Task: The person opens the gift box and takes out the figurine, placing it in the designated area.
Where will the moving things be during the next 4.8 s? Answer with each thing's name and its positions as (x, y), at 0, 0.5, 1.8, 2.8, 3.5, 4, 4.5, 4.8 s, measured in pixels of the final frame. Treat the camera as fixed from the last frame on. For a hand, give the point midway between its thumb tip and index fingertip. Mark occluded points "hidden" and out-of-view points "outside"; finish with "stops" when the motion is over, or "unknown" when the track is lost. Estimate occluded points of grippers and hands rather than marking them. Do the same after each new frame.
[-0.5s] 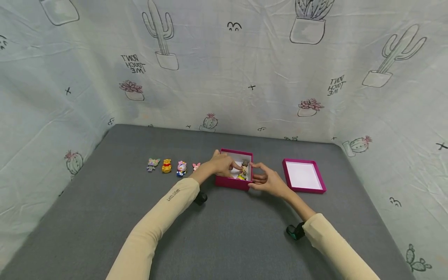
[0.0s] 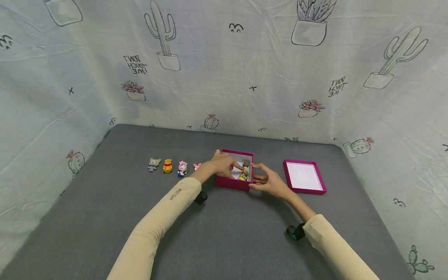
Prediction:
yellow and blue figurine: (244, 175) (243, 176) (241, 175) (240, 176) (239, 170) (236, 163) (227, 162) (227, 162)
left hand: (238, 175) (237, 176) (236, 173) (235, 175) (238, 170) (236, 162) (225, 162) (224, 162)

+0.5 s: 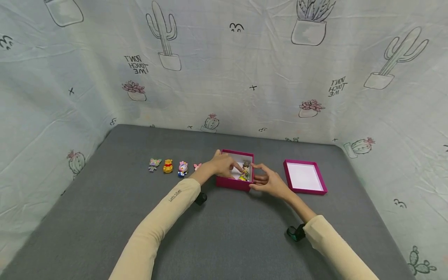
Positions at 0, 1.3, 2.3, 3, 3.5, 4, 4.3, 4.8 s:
yellow and blue figurine: (244, 176) (241, 175) (240, 175) (240, 170) (237, 162) (227, 161) (227, 162) (222, 156)
left hand: (238, 176) (236, 173) (235, 175) (238, 170) (236, 161) (225, 161) (224, 161) (221, 156)

